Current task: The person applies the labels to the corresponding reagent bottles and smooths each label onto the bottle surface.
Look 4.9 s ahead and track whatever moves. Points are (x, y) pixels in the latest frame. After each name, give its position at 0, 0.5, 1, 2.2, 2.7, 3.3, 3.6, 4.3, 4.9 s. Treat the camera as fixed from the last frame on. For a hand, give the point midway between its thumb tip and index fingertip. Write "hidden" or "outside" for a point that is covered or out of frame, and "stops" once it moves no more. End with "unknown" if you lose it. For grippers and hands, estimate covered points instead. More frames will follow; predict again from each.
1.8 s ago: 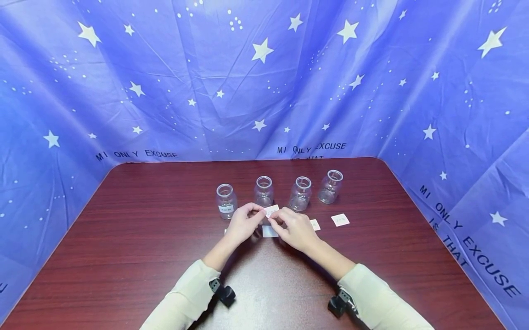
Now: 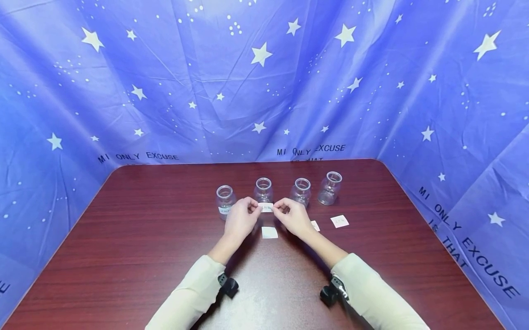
left hand: (263, 208) (262, 206) (261, 206) (260, 197) (259, 196) (258, 197) (258, 199) (262, 206) (280, 220)
right hand: (277, 210) (276, 207) (275, 206) (271, 197) (274, 195) (275, 195) (274, 197) (279, 207) (302, 215)

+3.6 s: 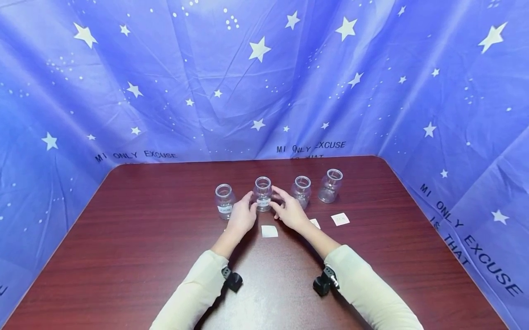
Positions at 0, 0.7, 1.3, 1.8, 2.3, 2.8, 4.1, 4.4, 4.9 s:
white adhesive label: (315, 224) (315, 224) (315, 224) (310, 225) (310, 225) (310, 225) (306, 216) (303, 215) (302, 217)
left hand: (257, 198) (262, 205) (280, 219) (306, 226) (309, 228) (308, 229) (304, 224) stops
right hand: (273, 196) (279, 206) (302, 214) (316, 223) (320, 225) (320, 227) (315, 218) (312, 220) (308, 220)

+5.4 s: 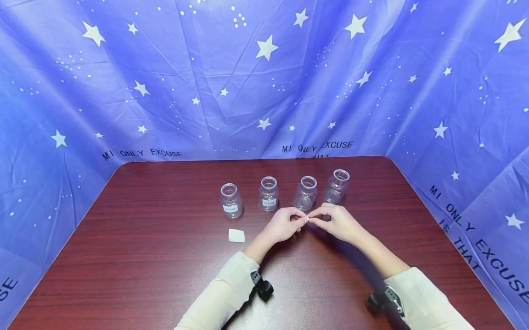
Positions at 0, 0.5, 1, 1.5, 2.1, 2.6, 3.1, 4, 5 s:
white adhesive label: (308, 218) (309, 218) (312, 214) (317, 209) (327, 206) (324, 208) (319, 209) (311, 207) (308, 205)
white label backing paper: hidden hidden (308, 216) (308, 216) (315, 222) (313, 228) stops
left hand: (312, 222) (311, 221) (308, 223) (307, 224) (312, 230) (309, 237) (310, 235) (312, 212) (308, 208)
right hand: (313, 221) (315, 219) (323, 214) (330, 209) (341, 206) (337, 208) (333, 209) (322, 209) (314, 215)

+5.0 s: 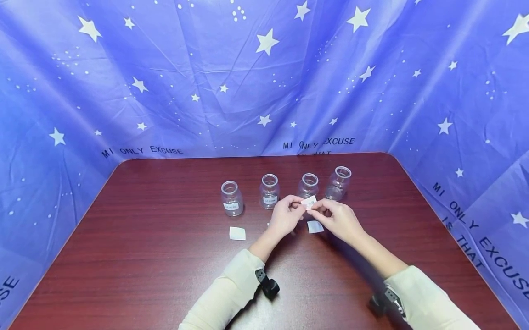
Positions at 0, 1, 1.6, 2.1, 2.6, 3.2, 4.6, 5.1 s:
left hand: (309, 206) (307, 206) (308, 202) (308, 200) (306, 200) (304, 194) stops
right hand: (315, 213) (322, 207) (322, 204) (321, 201) (322, 198) (319, 193) stops

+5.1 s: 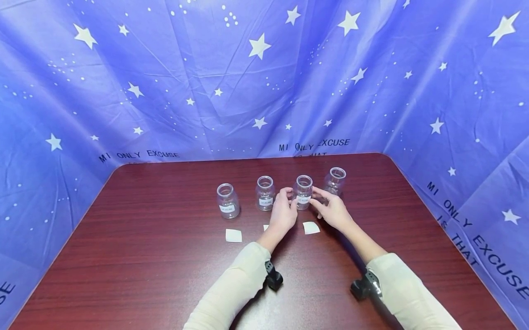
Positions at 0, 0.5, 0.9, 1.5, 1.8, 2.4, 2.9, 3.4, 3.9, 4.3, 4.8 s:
left hand: (298, 195) (297, 195) (299, 202) (317, 213) (328, 217) (338, 222) stops
right hand: (314, 194) (315, 193) (324, 197) (346, 211) (351, 216) (349, 219) (348, 220) (351, 220) (350, 220) (348, 221) (346, 222)

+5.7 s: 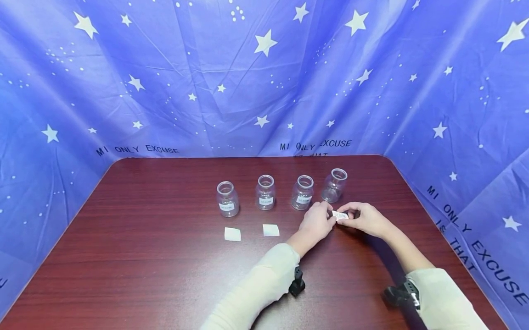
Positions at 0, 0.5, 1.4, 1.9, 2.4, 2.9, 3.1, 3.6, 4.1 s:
white adhesive label: (340, 215) (339, 215) (328, 210) (326, 213) (327, 213) (333, 208) (338, 204) (352, 201) (348, 201)
white label backing paper: hidden hidden hidden hidden hidden (330, 208) (332, 209) (335, 215) (335, 222)
left hand: (338, 215) (335, 218) (326, 218) (330, 216) (330, 213) (331, 215) (333, 217) (337, 223) (332, 233)
right hand: (342, 219) (341, 218) (336, 216) (332, 214) (335, 213) (345, 207) (351, 204) (367, 201) (364, 201)

